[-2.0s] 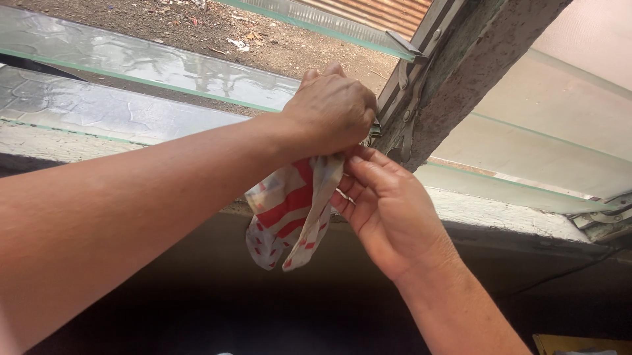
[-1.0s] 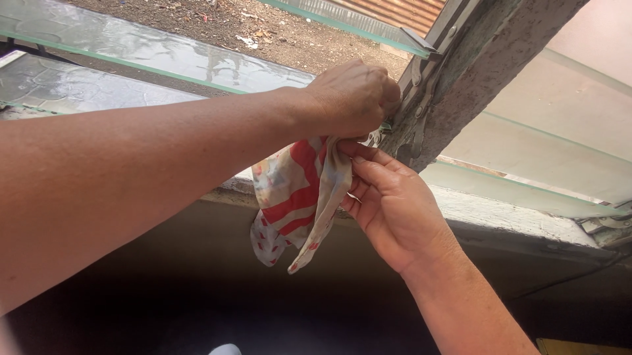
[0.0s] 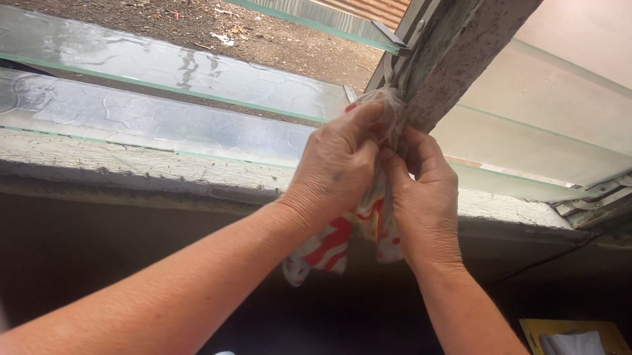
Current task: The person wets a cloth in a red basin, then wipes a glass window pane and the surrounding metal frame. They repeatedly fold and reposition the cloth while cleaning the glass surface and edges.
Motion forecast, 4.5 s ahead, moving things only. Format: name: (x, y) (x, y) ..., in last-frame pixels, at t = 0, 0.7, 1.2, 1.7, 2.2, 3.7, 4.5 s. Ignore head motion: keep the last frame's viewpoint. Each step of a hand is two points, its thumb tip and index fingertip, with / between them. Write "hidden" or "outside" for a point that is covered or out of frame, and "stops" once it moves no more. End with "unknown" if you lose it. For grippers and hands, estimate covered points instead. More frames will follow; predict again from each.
white cloth with red pattern: (360, 202) (362, 208) (356, 228) (339, 231) (323, 217) (357, 187) (352, 189)
left hand: (372, 135)/(392, 108) (370, 150)/(365, 115) (373, 154)/(368, 143) (379, 139)/(378, 136) (385, 128)/(380, 130) (382, 78)/(385, 78) (403, 91)/(382, 102)
right hand: (388, 147)/(390, 133) (382, 137)/(385, 145) (383, 140)/(390, 156) (385, 123)/(399, 136) (390, 117)/(396, 130) (408, 93)/(442, 84) (409, 100)/(401, 94)

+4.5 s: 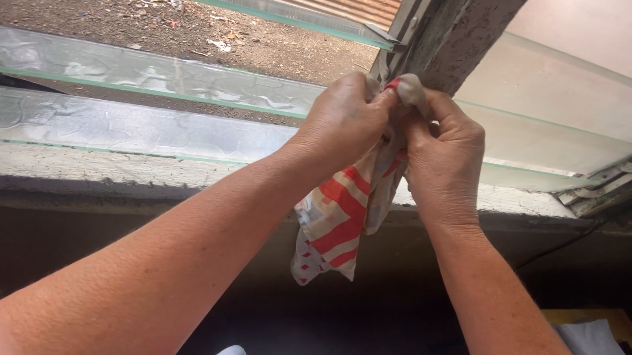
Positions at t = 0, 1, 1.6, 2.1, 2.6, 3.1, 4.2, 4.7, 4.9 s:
white cloth with red pattern: (351, 187) (352, 181) (353, 182) (349, 182) (347, 186) (360, 191) (355, 197) stops
left hand: (393, 89)/(373, 102) (389, 89)/(373, 99) (377, 92)/(380, 103) (371, 113)/(383, 120) (370, 111)/(375, 112) (378, 124)/(374, 118) (383, 119)/(372, 116) (382, 118)/(369, 118) (377, 124)/(369, 122)
right hand: (399, 97)/(391, 92) (385, 126)/(393, 68) (389, 121)/(387, 94) (383, 126)/(374, 124) (389, 128)/(380, 130) (420, 105)/(410, 107) (377, 91)/(416, 17) (373, 92)/(417, 12) (374, 109)/(423, 27)

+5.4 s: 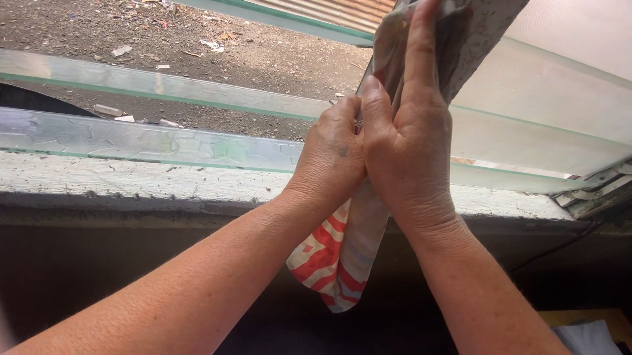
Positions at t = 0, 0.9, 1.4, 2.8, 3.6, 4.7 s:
white cloth with red pattern: (357, 197) (358, 199) (353, 219) (348, 204) (385, 184) (319, 136)
left hand: (381, 118)/(374, 120) (377, 120)/(385, 126) (380, 134)/(372, 121) (356, 161)/(360, 151) (308, 191)/(319, 199) (389, 40)/(378, 26)
right hand: (378, 92)/(433, 9) (388, 135)/(392, 112) (385, 117)/(399, 118) (398, 160)/(381, 156) (518, 160)/(483, 114) (360, 76)/(351, 59)

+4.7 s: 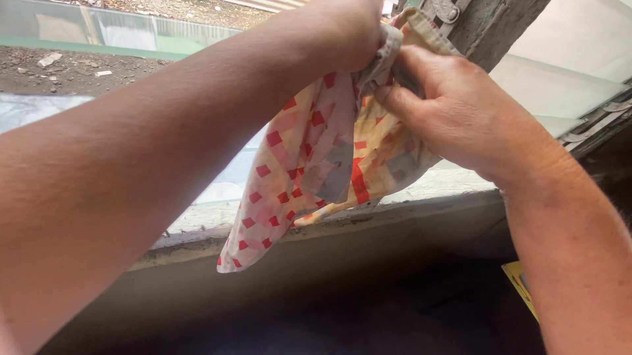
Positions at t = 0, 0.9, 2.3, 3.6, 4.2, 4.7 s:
white cloth with red pattern: (331, 148) (321, 131) (323, 139) (329, 141) (354, 138) (349, 138)
left hand: (381, 51)/(367, 38) (367, 44)/(358, 9) (341, 71)/(325, 68) (380, 52)/(355, 68) (384, 47)/(363, 63) outside
right hand: (377, 91)/(361, 75) (436, 110)/(409, 110) (391, 129)/(375, 132) (422, 82)/(432, 16) (445, 35)/outside (436, 32)/outside

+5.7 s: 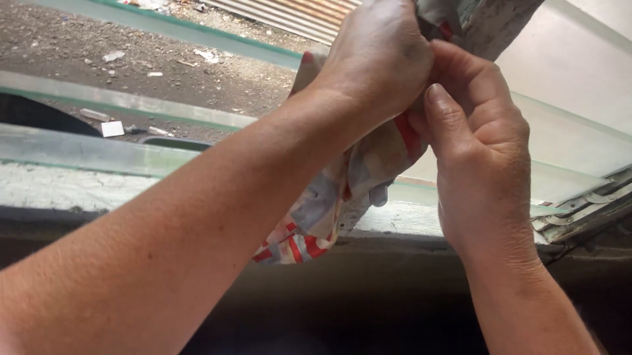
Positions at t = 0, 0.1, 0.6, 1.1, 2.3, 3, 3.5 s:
white cloth with red pattern: (355, 168) (357, 168) (355, 168) (351, 160) (362, 126) (354, 163) (354, 153)
left hand: (409, 40)/(418, 35) (414, 37)/(420, 18) (393, 51)/(401, 45) (391, 41)/(397, 30) (422, 81)/(429, 71) (409, 67)/(412, 75) (371, 66)/(379, 71)
right hand: (437, 91)/(424, 57) (432, 98)/(418, 72) (422, 118)/(404, 88) (418, 121)/(398, 99) (419, 126)/(405, 110) (450, 102)/(460, 41) (399, 128)/(421, 69)

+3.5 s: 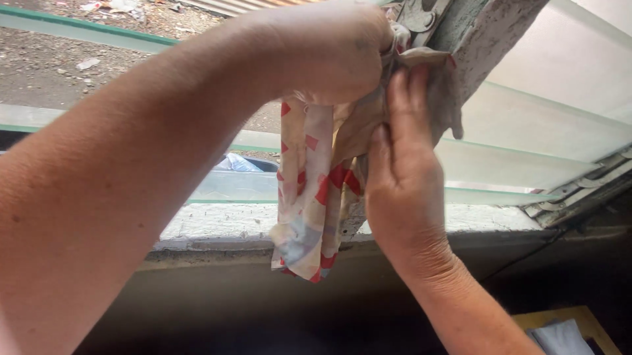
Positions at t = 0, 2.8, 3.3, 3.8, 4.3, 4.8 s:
white cloth with red pattern: (341, 158) (324, 178) (330, 190) (306, 189) (138, 140) (66, 131)
left hand: (356, 72)/(363, 77) (382, 82)/(384, 93) (372, 108)/(381, 100) (326, 125)/(339, 112) (103, 119)/(129, 107) outside/(43, 90)

